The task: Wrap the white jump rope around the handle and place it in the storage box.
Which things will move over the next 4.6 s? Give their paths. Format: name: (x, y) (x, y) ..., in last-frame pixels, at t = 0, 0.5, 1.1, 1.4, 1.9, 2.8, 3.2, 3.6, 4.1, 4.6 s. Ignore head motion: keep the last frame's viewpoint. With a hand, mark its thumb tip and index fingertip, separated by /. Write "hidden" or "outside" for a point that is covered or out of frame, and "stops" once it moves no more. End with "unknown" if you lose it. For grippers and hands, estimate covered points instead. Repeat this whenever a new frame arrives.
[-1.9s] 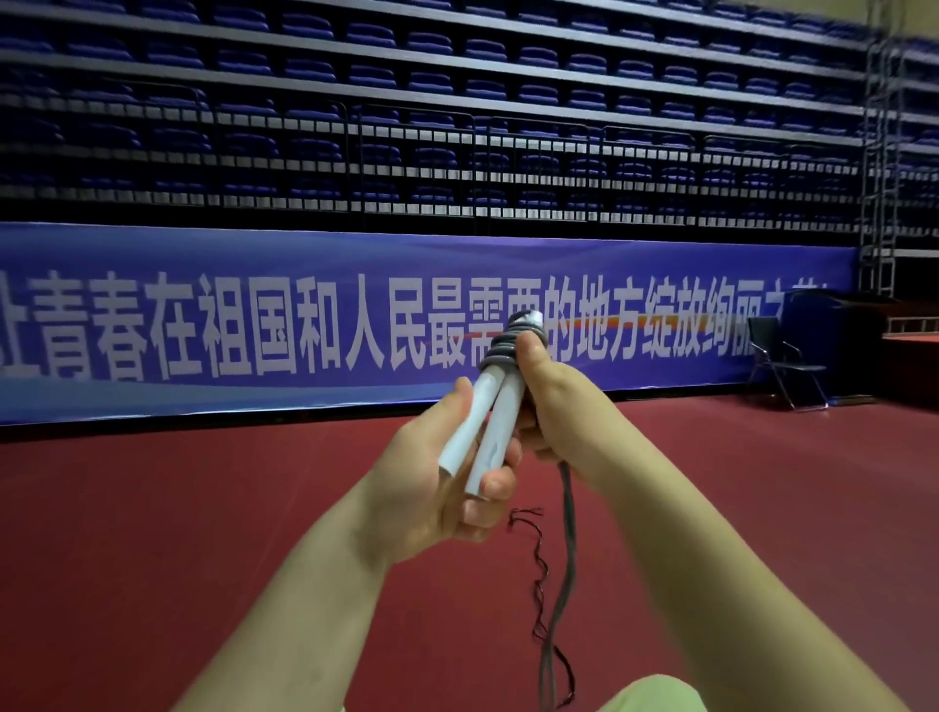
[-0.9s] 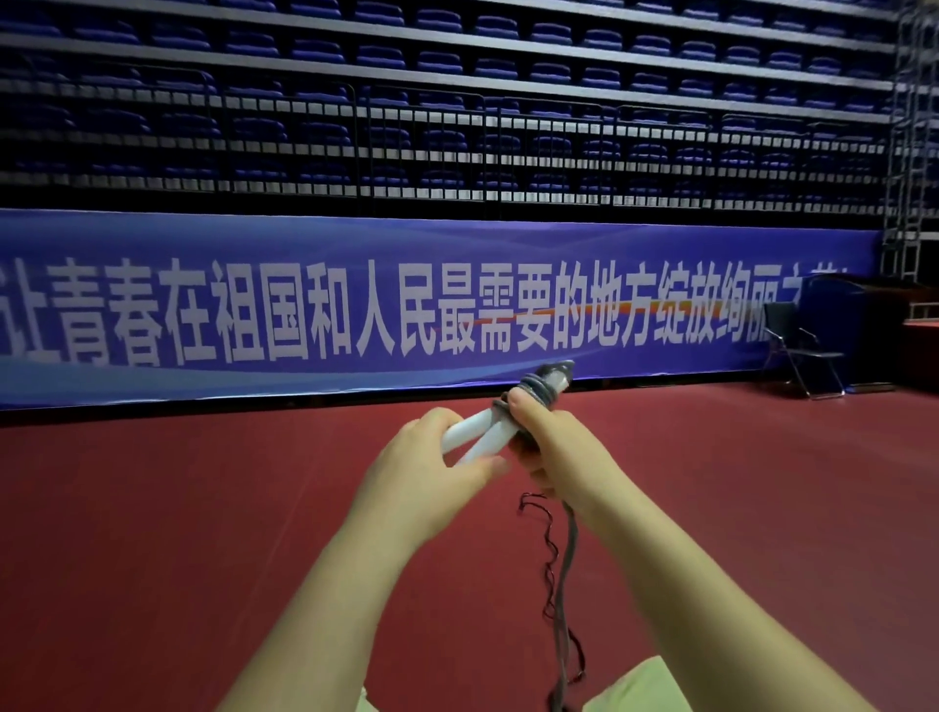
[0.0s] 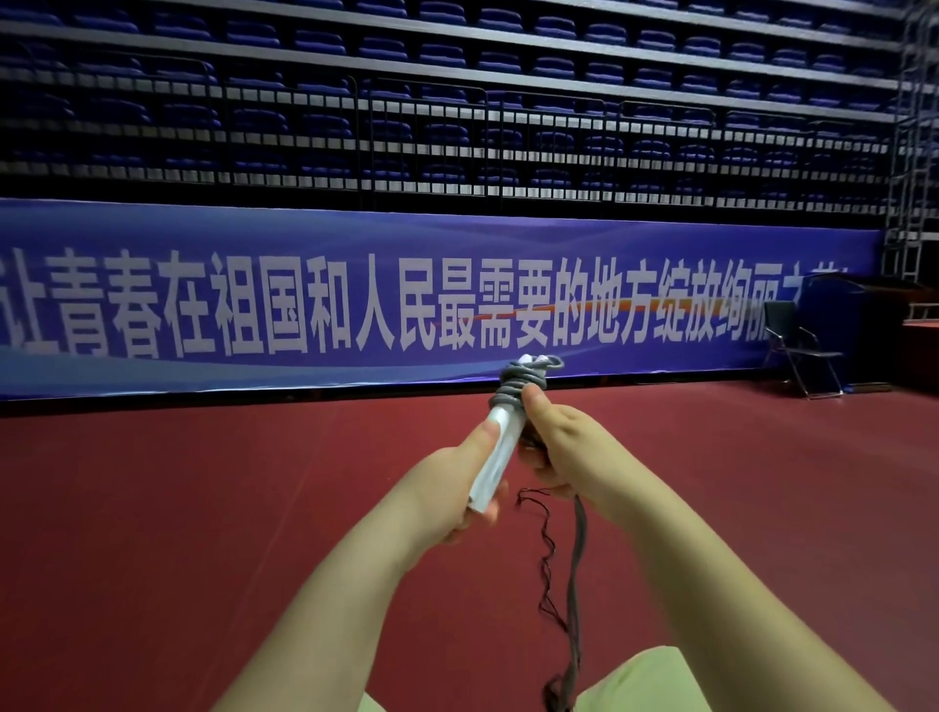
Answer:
white-handled jump rope with gray cord: (508, 415) (526, 427) (501, 420) (505, 414) (490, 424) (502, 442) (490, 452) (495, 455) (528, 446) (500, 422)
left hand: (497, 411)/(512, 490) (539, 459)/(514, 474) (473, 405)/(520, 504) (482, 405)/(512, 494) (486, 439)/(443, 472) (473, 426)/(523, 520) (464, 444)/(502, 501) (486, 446)/(474, 494) (502, 459)/(547, 498) (445, 411)/(523, 509)
right hand: (520, 380)/(523, 440) (514, 391)/(521, 424) (506, 372)/(516, 446) (510, 378)/(520, 435) (505, 389)/(498, 450) (508, 417)/(498, 442) (502, 421)/(498, 473) (493, 424)/(499, 487) (528, 429)/(489, 442) (518, 386)/(501, 464)

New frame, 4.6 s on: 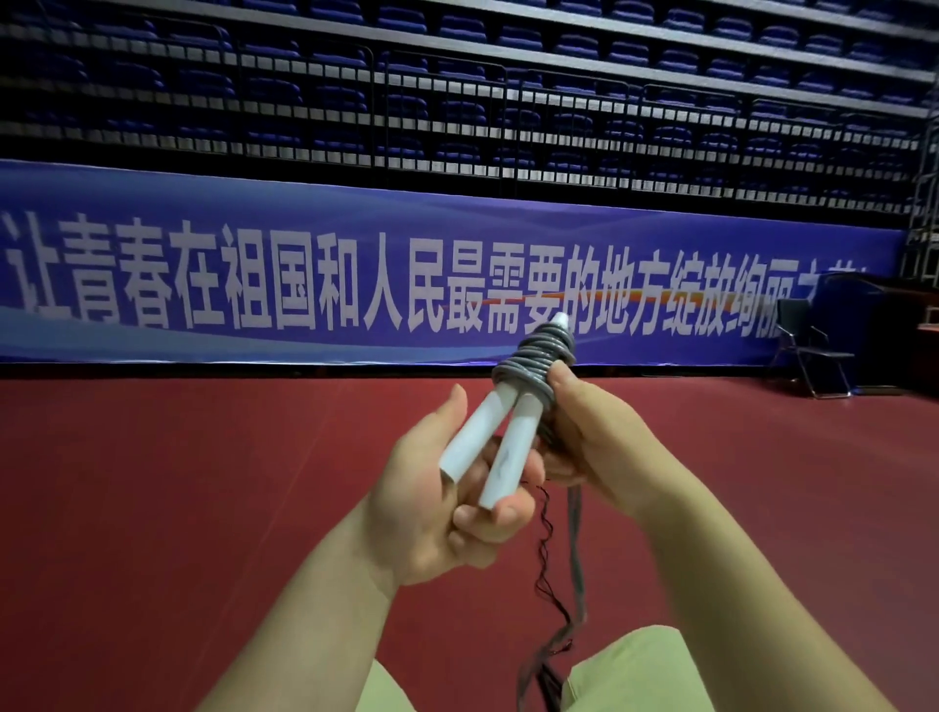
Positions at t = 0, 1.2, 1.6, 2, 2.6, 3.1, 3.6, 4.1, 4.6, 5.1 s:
white-handled jump rope with gray cord: (519, 393) (525, 410) (529, 410) (557, 397) (502, 422) (502, 443) (518, 431) (544, 422) (511, 425) (494, 453)
left hand: (465, 380)/(540, 476) (513, 422)/(462, 470) (535, 423)/(528, 469) (514, 404)/(616, 501) (489, 415)/(522, 492) (510, 452)/(486, 512) (505, 452)/(567, 488) (506, 430)/(589, 511) (464, 419)/(511, 494) (467, 441)/(492, 517)
right hand: (538, 358)/(517, 436) (512, 395)/(524, 455) (531, 404)/(502, 432) (572, 387)/(500, 410) (516, 400)/(516, 472) (503, 410)/(516, 476) (519, 411)/(492, 446) (550, 403)/(489, 415) (527, 406)/(484, 442) (512, 430)/(506, 497)

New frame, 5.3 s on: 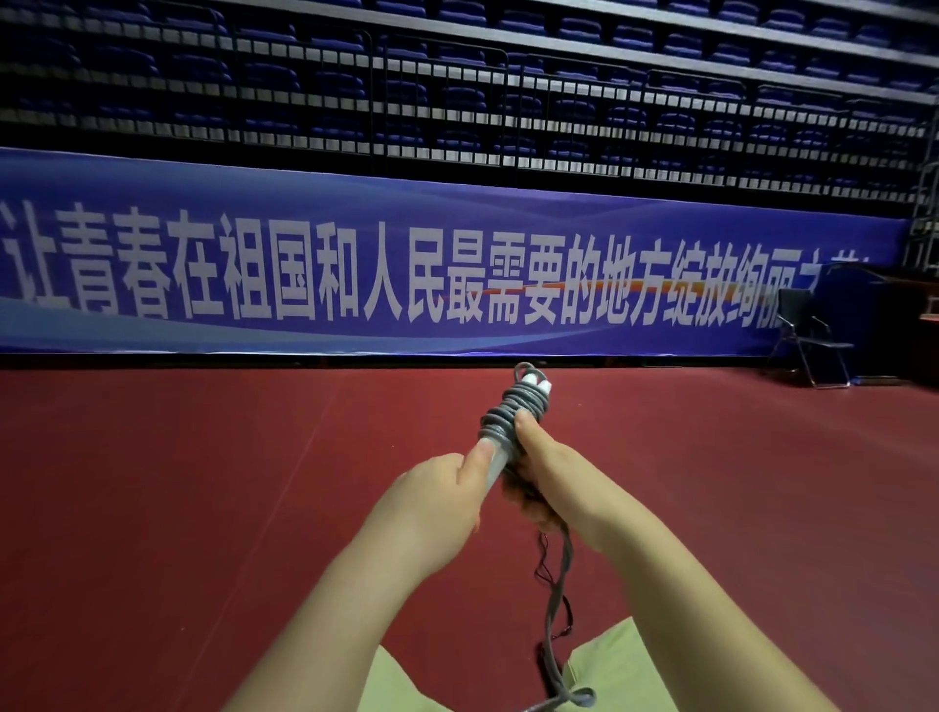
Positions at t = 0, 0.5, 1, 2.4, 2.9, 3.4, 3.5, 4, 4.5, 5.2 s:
white-handled jump rope with gray cord: (499, 437) (522, 434) (556, 410) (518, 452) (538, 439) (512, 458) (516, 458) (519, 445) (517, 464) (504, 461)
left hand: (483, 432)/(479, 500) (526, 459)/(517, 484) (509, 417)/(635, 502) (529, 483)/(522, 501) (554, 523)/(564, 540) (523, 527)/(515, 514) (524, 523)/(514, 516) (481, 431)/(549, 527) (486, 447)/(513, 541) (482, 452)/(499, 529)
right hand: (509, 407)/(505, 478) (518, 414)/(503, 450) (575, 384)/(497, 404) (506, 410)/(524, 458) (527, 394)/(494, 423) (500, 397)/(510, 455) (497, 410)/(511, 454) (499, 411)/(494, 450) (512, 424)/(537, 486) (499, 434)/(520, 475)

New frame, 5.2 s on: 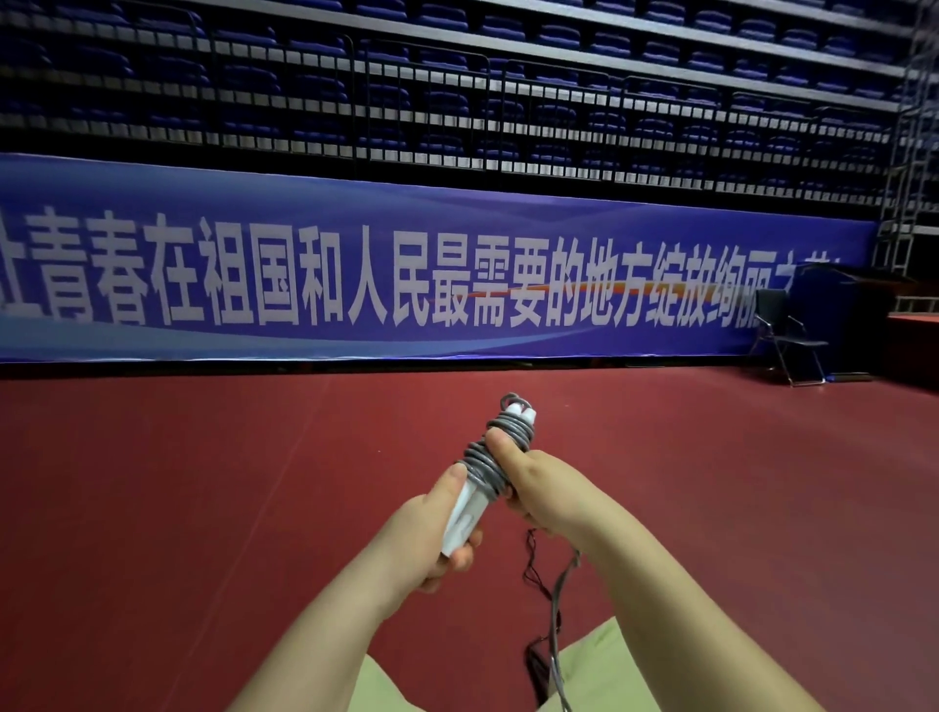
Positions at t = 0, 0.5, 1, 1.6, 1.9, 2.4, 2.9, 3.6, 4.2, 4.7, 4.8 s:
white-handled jump rope with gray cord: (486, 465) (492, 462) (491, 441) (487, 458) (492, 479) (505, 491) (474, 475) (469, 471) (482, 453) (499, 472) (509, 479)
left hand: (464, 457)/(482, 534) (492, 479)/(453, 512) (462, 443)/(540, 513) (470, 453)/(488, 522) (483, 485)/(459, 527) (512, 495)/(560, 542) (500, 489)/(493, 513) (486, 503)/(455, 511) (503, 481)/(482, 511) (516, 514)/(488, 507) (484, 478)/(539, 541)
right hand: (481, 438)/(501, 479) (482, 427)/(494, 475) (470, 410)/(466, 423) (486, 411)/(490, 474) (480, 432)/(518, 494) (488, 461)/(474, 475) (483, 424)/(505, 484) (480, 433)/(498, 475) (491, 405)/(491, 473) (497, 428)/(505, 448) (497, 435)/(502, 455)

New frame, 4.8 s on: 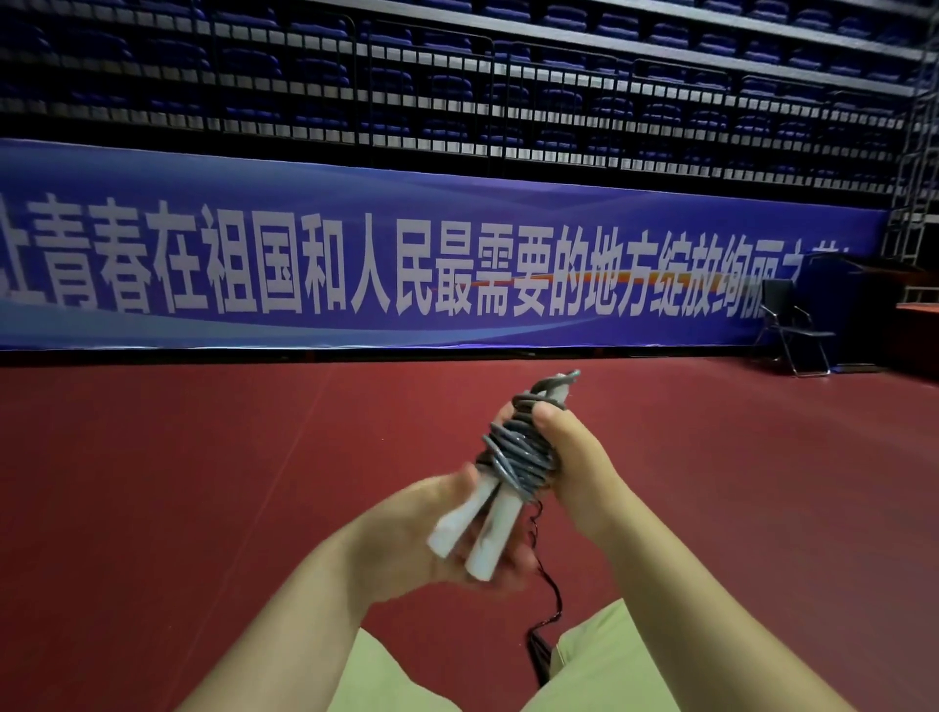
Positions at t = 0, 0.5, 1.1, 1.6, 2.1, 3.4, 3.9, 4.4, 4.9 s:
white-handled jump rope with gray cord: (514, 462) (493, 466) (467, 468) (463, 482) (447, 469) (478, 482) (464, 476) (480, 485) (480, 491)
left hand: (490, 460)/(543, 524) (476, 433)/(505, 534) (487, 473)/(461, 501) (509, 483)/(486, 398) (487, 471)/(474, 408) (508, 468)/(502, 403) (502, 506)/(481, 445) (507, 456)/(503, 414) (506, 470)/(502, 450)
right hand: (502, 419)/(507, 438) (501, 412)/(509, 470) (493, 423)/(519, 475) (474, 430)/(489, 471) (515, 468)/(518, 464) (565, 400)/(537, 388) (557, 387)/(556, 384) (531, 384)/(518, 381) (526, 379)/(514, 374)

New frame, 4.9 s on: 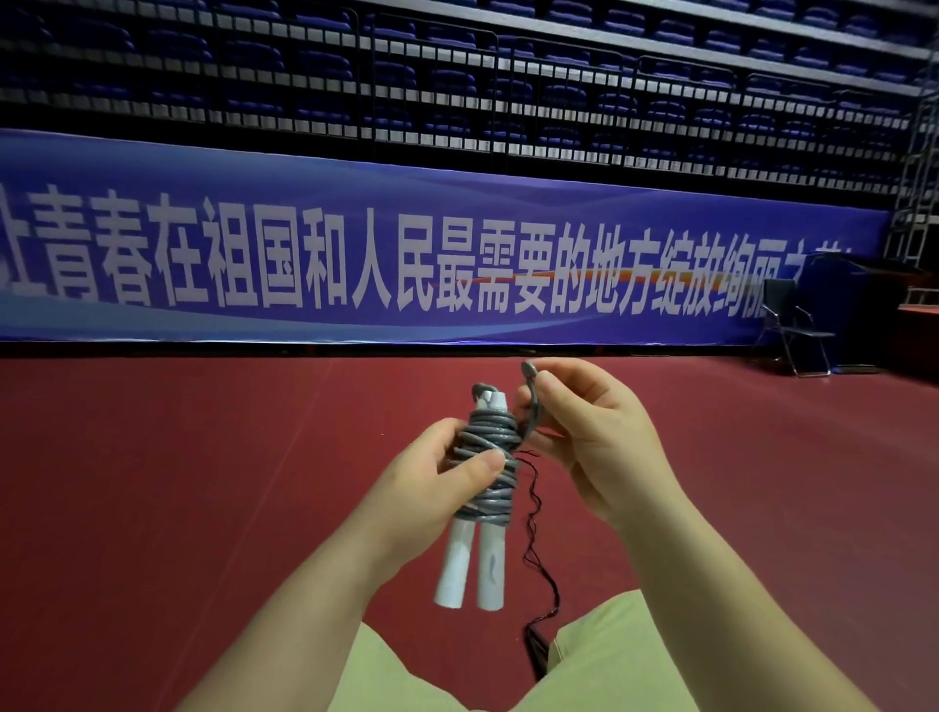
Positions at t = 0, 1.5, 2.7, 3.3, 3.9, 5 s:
white-handled jump rope with gray cord: (483, 484) (464, 500) (464, 507) (489, 536) (522, 491) outside
left hand: (509, 463)/(504, 444) (507, 494)/(513, 396) (500, 498)/(504, 394) (534, 528)/(533, 452) (543, 460)/(547, 458) (708, 645)/(707, 658)
right hand: (529, 373)/(517, 368) (508, 413)/(487, 411) (510, 409)/(512, 414) (494, 423)/(501, 433) (591, 397)/(564, 416) outside

